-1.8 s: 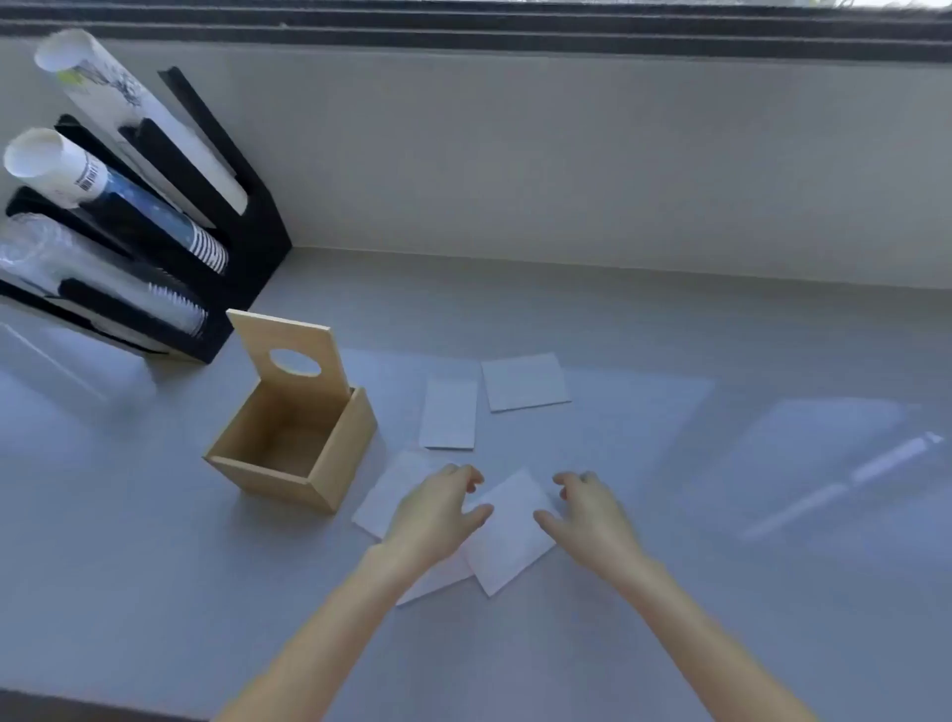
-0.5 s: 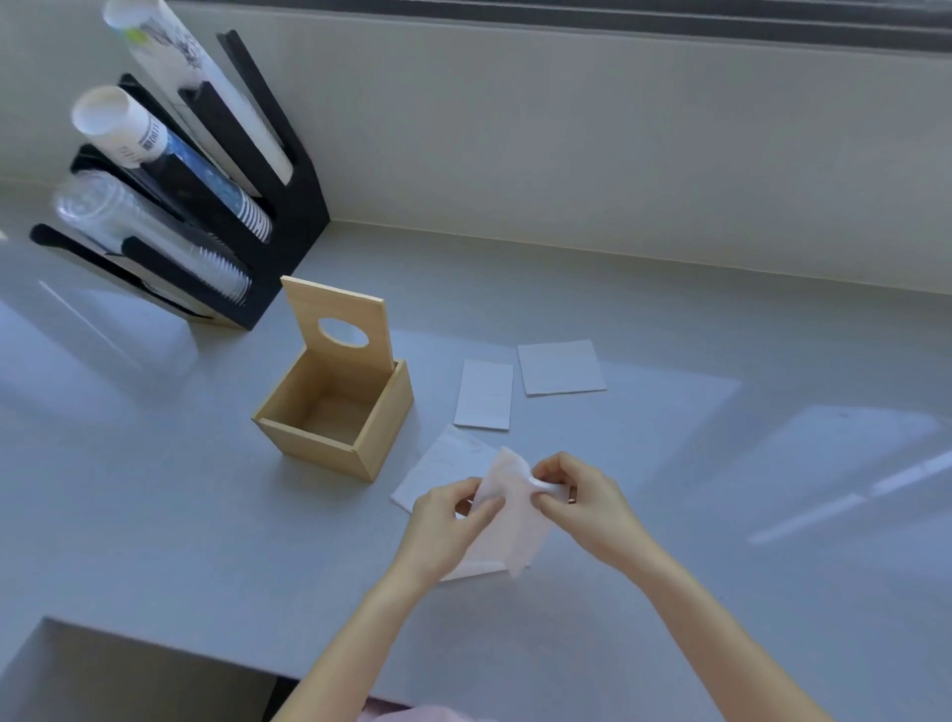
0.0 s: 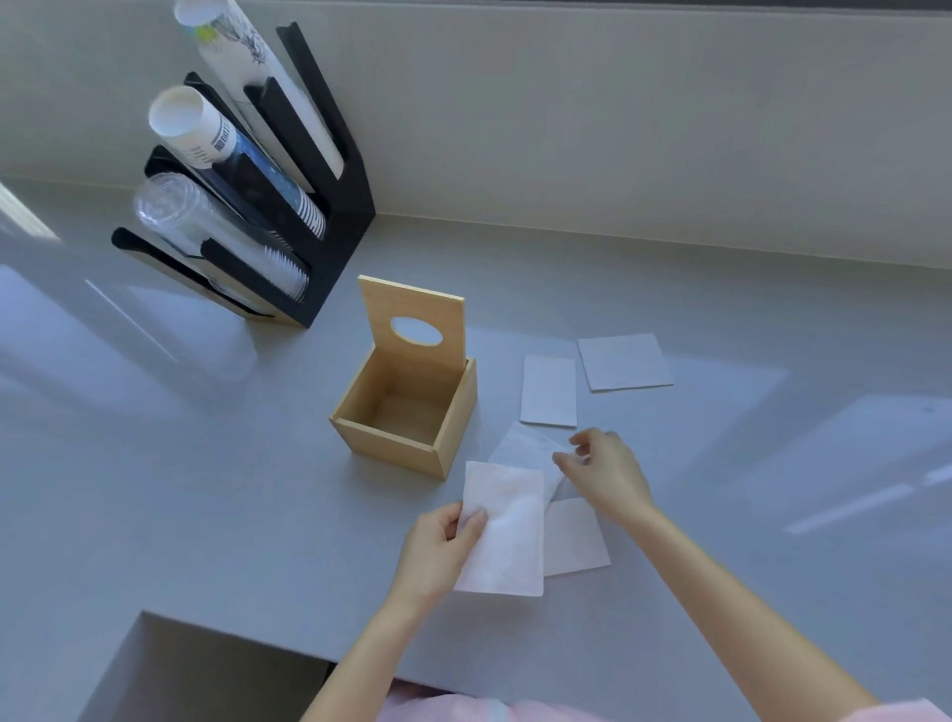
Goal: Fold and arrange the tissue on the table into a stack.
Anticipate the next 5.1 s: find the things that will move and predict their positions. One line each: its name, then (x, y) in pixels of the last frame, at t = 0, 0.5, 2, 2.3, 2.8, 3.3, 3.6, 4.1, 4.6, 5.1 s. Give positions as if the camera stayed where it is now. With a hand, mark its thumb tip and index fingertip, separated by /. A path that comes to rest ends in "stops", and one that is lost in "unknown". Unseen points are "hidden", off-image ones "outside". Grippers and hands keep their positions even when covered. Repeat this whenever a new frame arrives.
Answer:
white folded tissue: (503, 529) (483, 524) hidden hidden hidden hidden hidden hidden hidden hidden
white folded tissue: (525, 453) (507, 449) (493, 502) (493, 503) (470, 516) (471, 519) (477, 518) hidden hidden hidden
white folded tissue: (571, 537) (571, 537) (571, 537) (571, 537) (571, 537) (555, 528) (573, 477) (496, 517) (509, 486) (515, 461)
left hand: (483, 508)/(486, 534) (467, 504)/(476, 524) (474, 478)/(507, 491) (478, 473)/(509, 491) (463, 500)/(481, 511) (461, 501)/(481, 511) (467, 500)/(489, 508) (473, 487)/(505, 499) (501, 479)/(514, 472) (504, 454)/(515, 450)
right hand: (560, 451)/(574, 441) (547, 458)/(554, 459) (524, 473)/(516, 470) (525, 472)/(516, 474) (554, 525)/(546, 491) (568, 519)/(574, 513) (572, 485)/(569, 469) (504, 522)/(499, 502) (531, 480)/(531, 483) (558, 402)/(594, 395)

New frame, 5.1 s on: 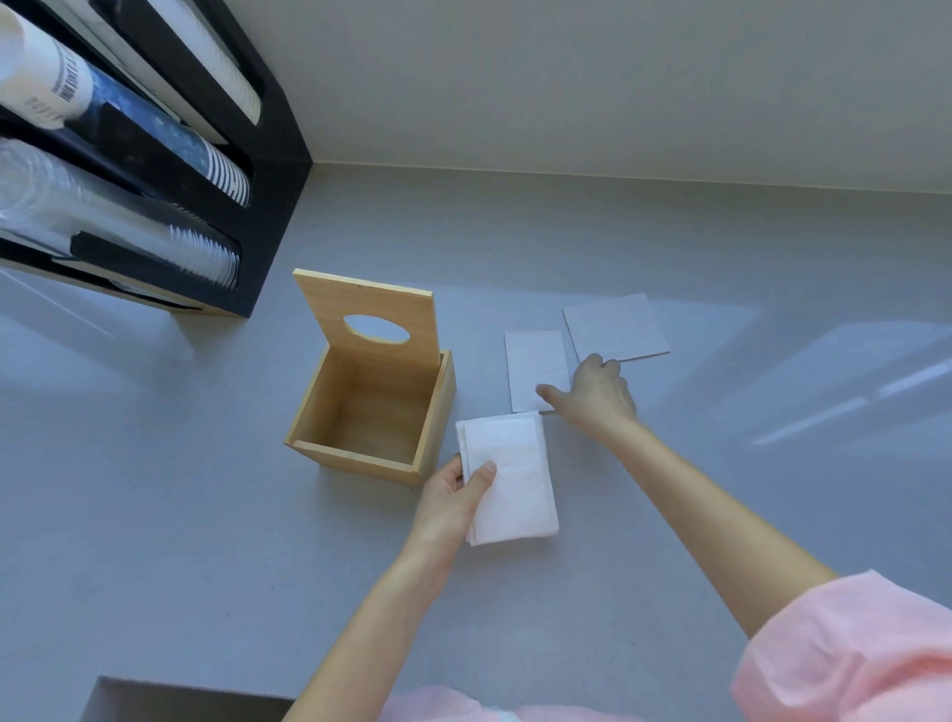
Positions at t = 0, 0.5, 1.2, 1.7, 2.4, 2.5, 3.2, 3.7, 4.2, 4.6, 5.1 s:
white folded tissue: (535, 369) (539, 365) (509, 486) (513, 483) (535, 423) (536, 420) (536, 424) (538, 475) hidden hidden hidden
white folded tissue: (616, 327) (616, 327) (616, 327) (616, 327) (616, 327) (616, 327) (606, 338) (593, 396) (545, 482) (544, 481) (535, 479)
left hand: (494, 462)/(506, 454) (491, 469)/(504, 461) (472, 462)/(515, 467) (498, 475)/(510, 462) (520, 409)/(534, 402) (522, 406)/(536, 399) (521, 413)/(537, 404) (517, 448)/(536, 438) (509, 450)/(551, 459) (520, 464)/(540, 459) (512, 468)/(526, 446)
right hand: (547, 385)/(585, 372) (564, 383)/(568, 364) (531, 513)/(531, 484) (532, 510)/(535, 484) (623, 332)/(614, 283) (624, 336)/(608, 276) (635, 323)/(622, 319) (590, 400)/(581, 387) (552, 474)/(541, 450) (553, 477)/(546, 455) (569, 457)/(579, 446)

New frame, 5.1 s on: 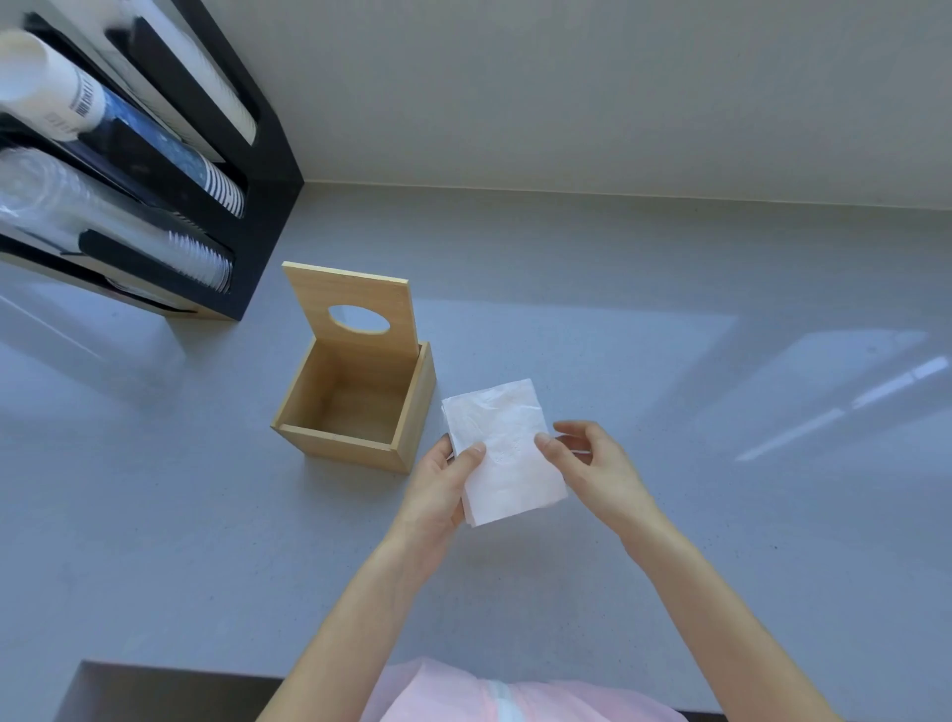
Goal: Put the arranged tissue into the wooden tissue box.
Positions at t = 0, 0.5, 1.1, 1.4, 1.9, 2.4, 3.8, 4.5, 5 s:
white folded tissue: (504, 451) (462, 460) (372, 436) (341, 398) (344, 392) (359, 403) (363, 406) stops
left hand: (485, 444)/(498, 427) (426, 448)/(442, 431) (326, 407)/(333, 401) (302, 371)/(301, 371) (307, 369)/(307, 369) (312, 390)/(328, 382) (346, 395)/(340, 415) (323, 457)/(308, 384) (318, 582)/(284, 505)
right hand: (537, 433)/(548, 427) (490, 468)/(480, 465) (421, 421)/(423, 411) (408, 384)/(409, 376) (390, 369)/(399, 366) (408, 396)/(392, 388) (367, 412)/(406, 450) (370, 464)/(401, 392) (394, 606)/(424, 514)

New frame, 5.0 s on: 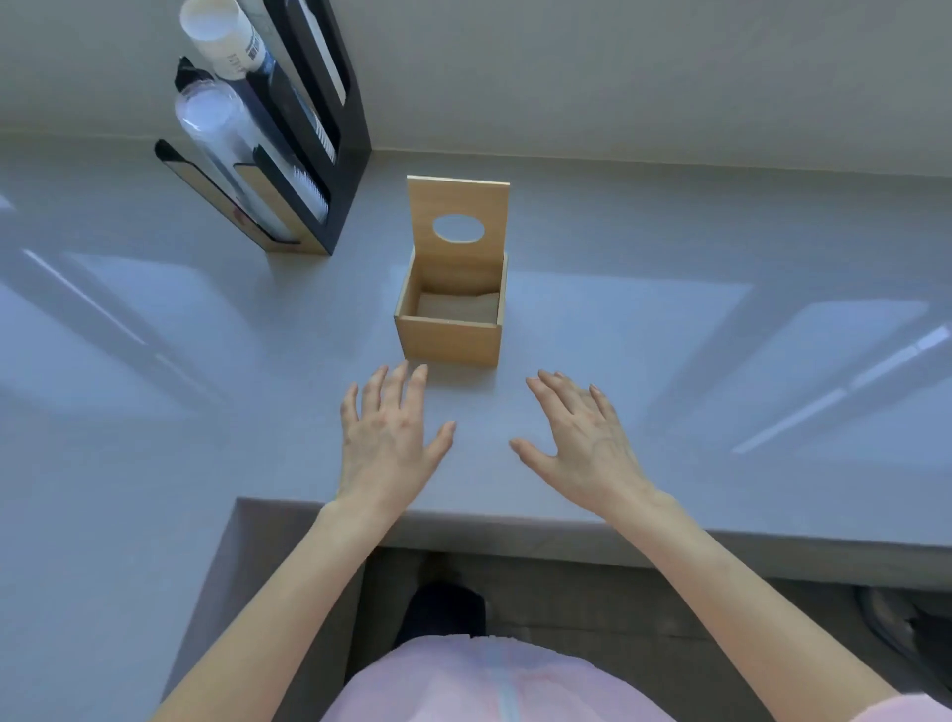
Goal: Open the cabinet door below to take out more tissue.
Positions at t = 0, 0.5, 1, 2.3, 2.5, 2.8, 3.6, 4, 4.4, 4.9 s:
white cabinet door: hidden (423, 549) (423, 549) (423, 549) (419, 544) (414, 552) (381, 612) (361, 624) (341, 633) (333, 629)
left hand: (448, 414)/(416, 359) (445, 575)/(403, 511) (423, 638)/(392, 559) (492, 575)/(491, 517) (490, 570)/(488, 515) (489, 588)/(490, 529) outside/(425, 696) outside/(361, 683) outside outside
right hand: (512, 430)/(528, 367) (517, 587)/(519, 511) (477, 665)/(488, 581) (552, 566)/(554, 516) (557, 567)/(557, 520) (558, 581)/(553, 532) outside/(459, 718) outside outside outside

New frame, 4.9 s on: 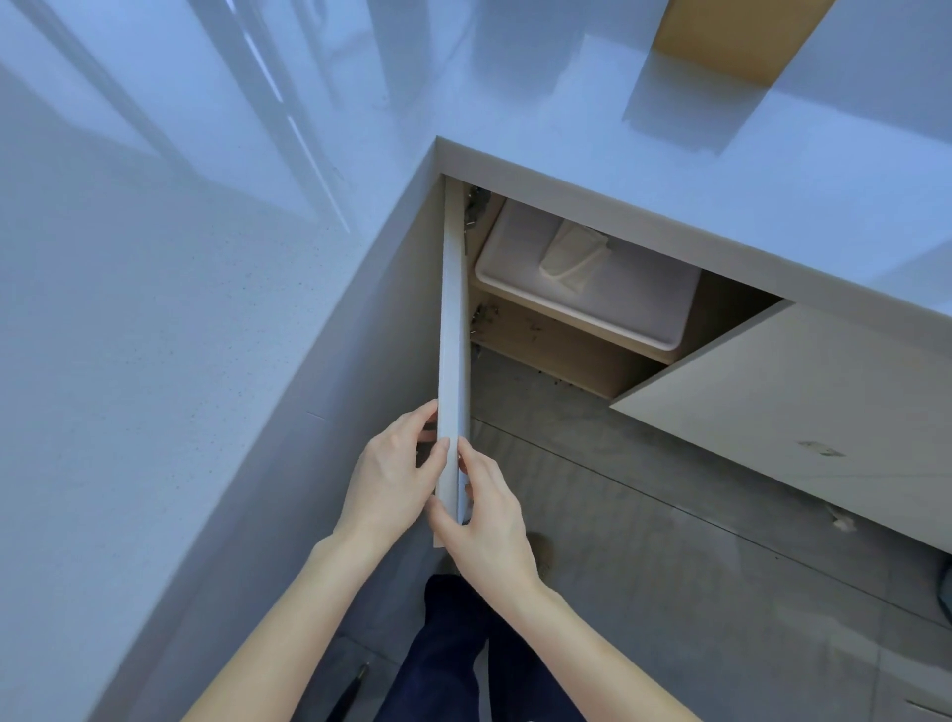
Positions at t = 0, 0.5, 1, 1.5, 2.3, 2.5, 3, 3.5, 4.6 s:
white cabinet door: (452, 357) (416, 286) stops
bunch of white tissues: (574, 256) (574, 256) (574, 256) (574, 256) (574, 256) (574, 256) (574, 262) (564, 307) (662, 132)
left hand: (447, 433)/(442, 389) (513, 390)/(512, 343) (571, 343)/(563, 296) (560, 314)/(558, 270) (557, 277)/(542, 245) (561, 263)/(538, 251) (568, 266)/(556, 259) (555, 312)/(558, 304) (600, 230)/(614, 217)
right hand: (422, 488)/(450, 431) (543, 442)/(559, 391) (610, 378)/(627, 327) (597, 341)/(613, 298) (590, 285)/(600, 277) (591, 272)/(589, 278) (575, 269)/(582, 269) (568, 320)/(570, 318) (669, 233)/(676, 238)

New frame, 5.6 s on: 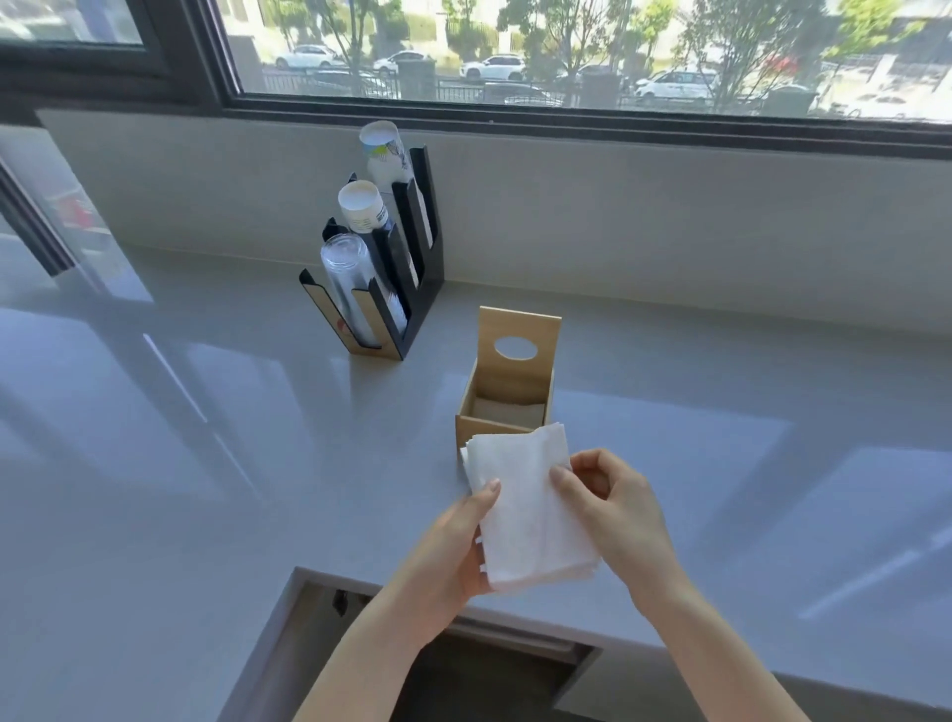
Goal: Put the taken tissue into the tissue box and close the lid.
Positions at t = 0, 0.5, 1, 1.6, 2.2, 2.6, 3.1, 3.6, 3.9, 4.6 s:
bunch of white tissues: (530, 506) (521, 448) (488, 381) (508, 382) (510, 384) (510, 390) (512, 405) stops
left hand: (505, 482)/(531, 481) (494, 432)/(519, 432) (468, 367)/(482, 370) (479, 362)/(478, 376) (476, 369)/(471, 377) (479, 374)/(468, 383) (476, 399)/(482, 379) (481, 382)/(476, 382) (487, 396)/(491, 395) (491, 396)/(504, 399)
right hand: (552, 461)/(556, 470) (548, 415)/(561, 411) (511, 396)/(510, 394) (537, 385)/(543, 372) (549, 373)/(550, 373) (551, 378)/(547, 375) (545, 397)/(535, 390) (541, 381)/(544, 384) (527, 391)/(518, 393) (532, 393)/(521, 398)

